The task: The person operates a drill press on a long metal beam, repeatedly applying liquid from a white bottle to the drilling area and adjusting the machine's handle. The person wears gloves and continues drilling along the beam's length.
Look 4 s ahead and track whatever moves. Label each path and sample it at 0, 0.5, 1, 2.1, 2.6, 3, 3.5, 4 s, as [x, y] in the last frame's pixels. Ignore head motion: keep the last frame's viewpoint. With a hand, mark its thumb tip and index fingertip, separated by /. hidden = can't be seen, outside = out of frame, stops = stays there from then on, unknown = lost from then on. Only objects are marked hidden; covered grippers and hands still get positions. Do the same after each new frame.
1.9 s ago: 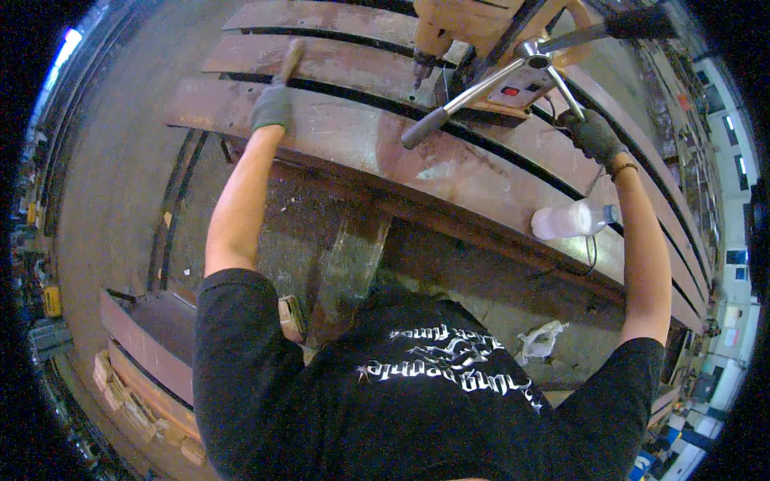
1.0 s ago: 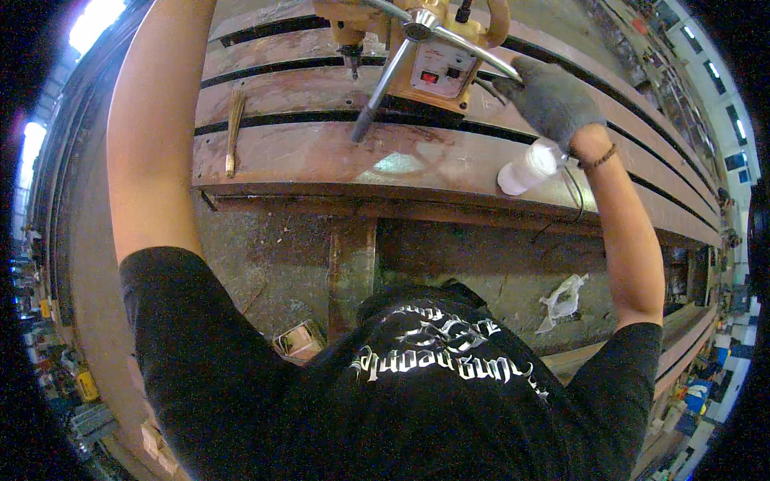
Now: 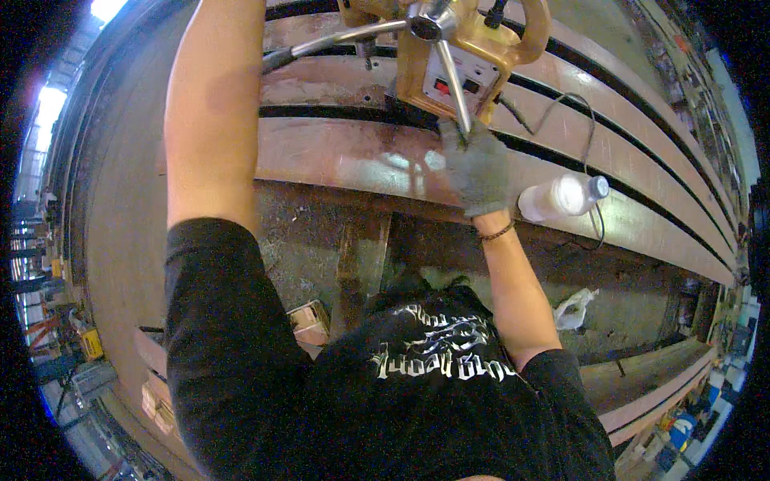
yellow magnetic drill press: [436, 42] [405, 43] [396, 53] [388, 95] [387, 94] [391, 105] [391, 105] [390, 135]
three-spoke chrome drill feed handle: [431, 22] [394, 37] [410, 47] [358, 81] [349, 86] [369, 101] [390, 117] [391, 125]
left hand: [317, 32]/[315, 17] [284, 6]/outside [250, 3]/outside outside unknown
right hand: [437, 129]/[457, 132] [429, 147]/[449, 141] [448, 133]/[459, 135] [444, 176]/[455, 157] [417, 170]/[441, 158] [433, 189]/[455, 169] [439, 176]/[444, 148] [391, 180]/[406, 169]

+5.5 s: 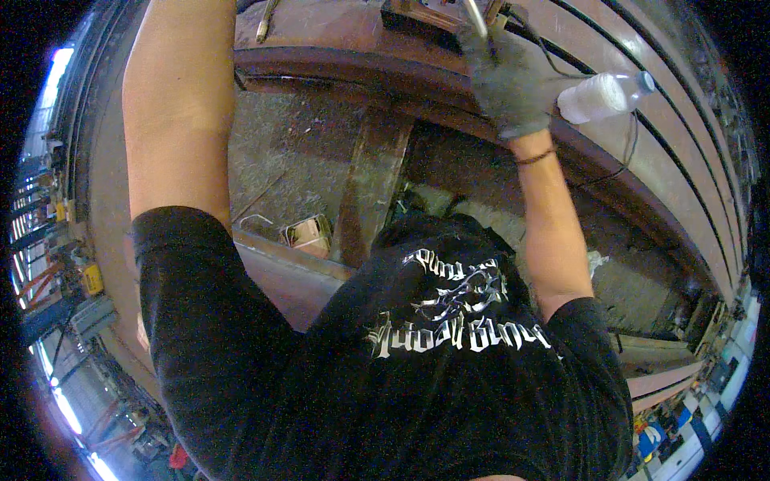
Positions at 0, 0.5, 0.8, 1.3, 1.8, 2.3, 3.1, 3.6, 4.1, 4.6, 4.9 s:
yellow magnetic drill press: [436, 10] [438, 24] [435, 21] outside stops
three-spoke chrome drill feed handle: [472, 12] [496, 23] [488, 21] [307, 24] [313, 27] [377, 1] outside outside outside outside outside
white plastic bottle with blue cap: [602, 97] [602, 97] [602, 97] [602, 97] [602, 97] [602, 97] [602, 97] [602, 97] [602, 113] [628, 44] [632, 43]
right hand: [457, 43]/[474, 31] [484, 22]/[499, 31] [477, 26]/[488, 37] [507, 14]/[529, 38] [511, 13]/[537, 38] outside/[552, 26] [564, 30]/[570, 6] [629, 42]/[646, 33] [632, 76]/[648, 80] [634, 20]/[647, 27] [640, 19]/[646, 11]

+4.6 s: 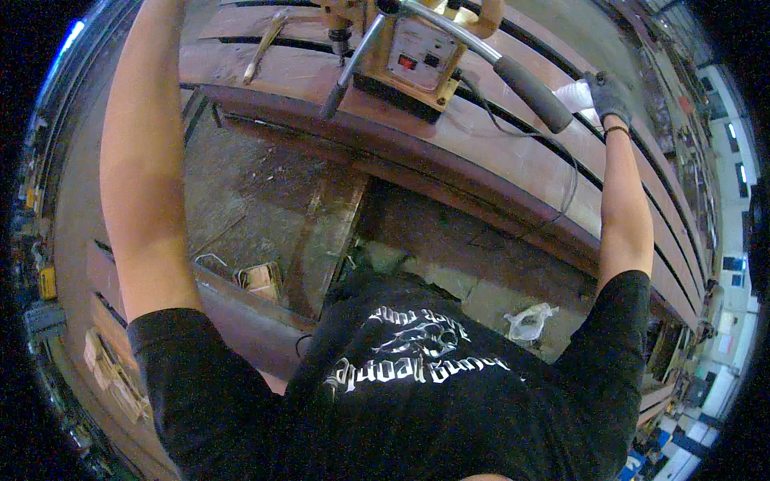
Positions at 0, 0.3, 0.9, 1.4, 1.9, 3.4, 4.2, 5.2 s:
three-spoke chrome drill feed handle: [391, 4] outside [416, 15] [428, 10] outside [384, 1] [397, 0] outside
white plastic bottle with blue cap: [576, 96] [582, 96] [561, 88] [561, 88] [574, 86] [407, 215] [381, 204] [383, 201]
left hand: outside outside outside [246, 105]/[243, 100] outside outside outside outside
right hand: [585, 73]/[598, 79] [592, 73]/[599, 65] [458, 131]/[469, 113] [352, 119]/[370, 113] [589, 107]/[581, 92] [407, 209]/[399, 197] [364, 191]/[361, 194] [368, 188]/[364, 194]

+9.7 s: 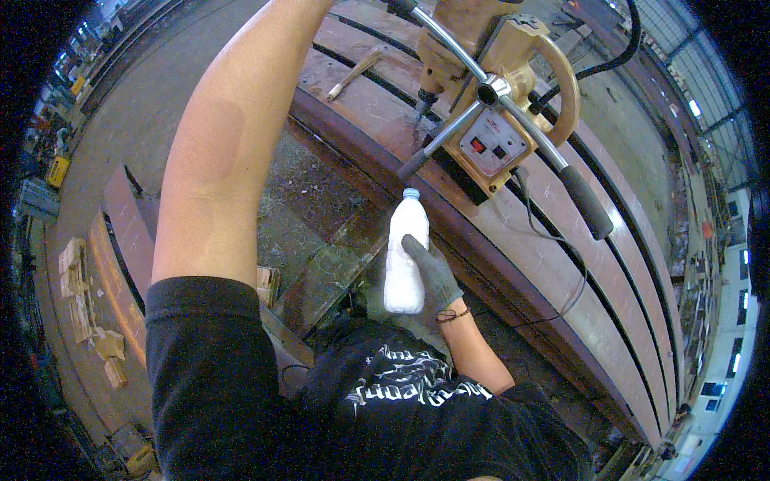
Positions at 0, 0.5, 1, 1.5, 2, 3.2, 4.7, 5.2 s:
white plastic bottle with blue cap: [407, 254] [407, 254] [405, 254] [403, 254] [401, 247] [375, 234] stops
left hand: [405, 10]/outside [406, 10]/outside [409, 12]/outside [414, 10]/outside [410, 9]/outside [400, 19]/outside [394, 17]/outside outside
right hand: [405, 239]/[398, 239] [404, 238]/[397, 238] [405, 238]/[399, 237] [402, 241]/[398, 234] [399, 233]/[393, 228] [383, 216]/[367, 220] stops

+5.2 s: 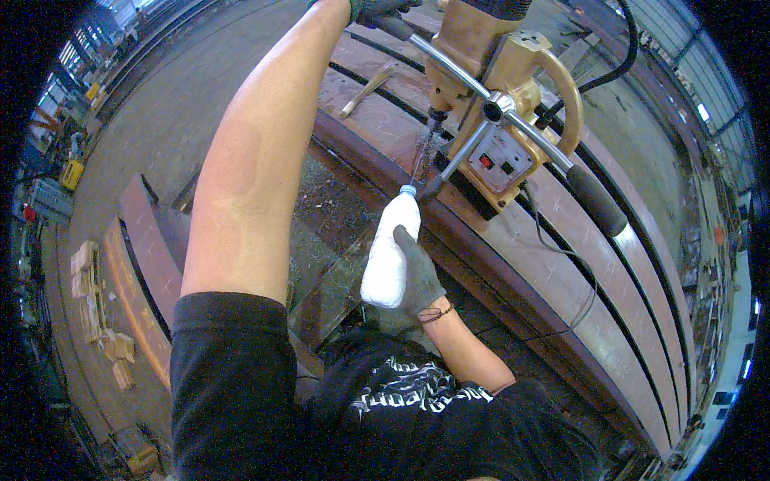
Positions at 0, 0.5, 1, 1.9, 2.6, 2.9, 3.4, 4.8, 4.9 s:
left hand: [398, 16]/[403, 6] [404, 38]/[402, 9] [403, 44]/[399, 11] [410, 26]/[399, 17] [410, 28]/[402, 14] [410, 13]/[404, 21] [405, 17]/[403, 21] [398, 41]/[407, 23] [397, 40]/[404, 24]

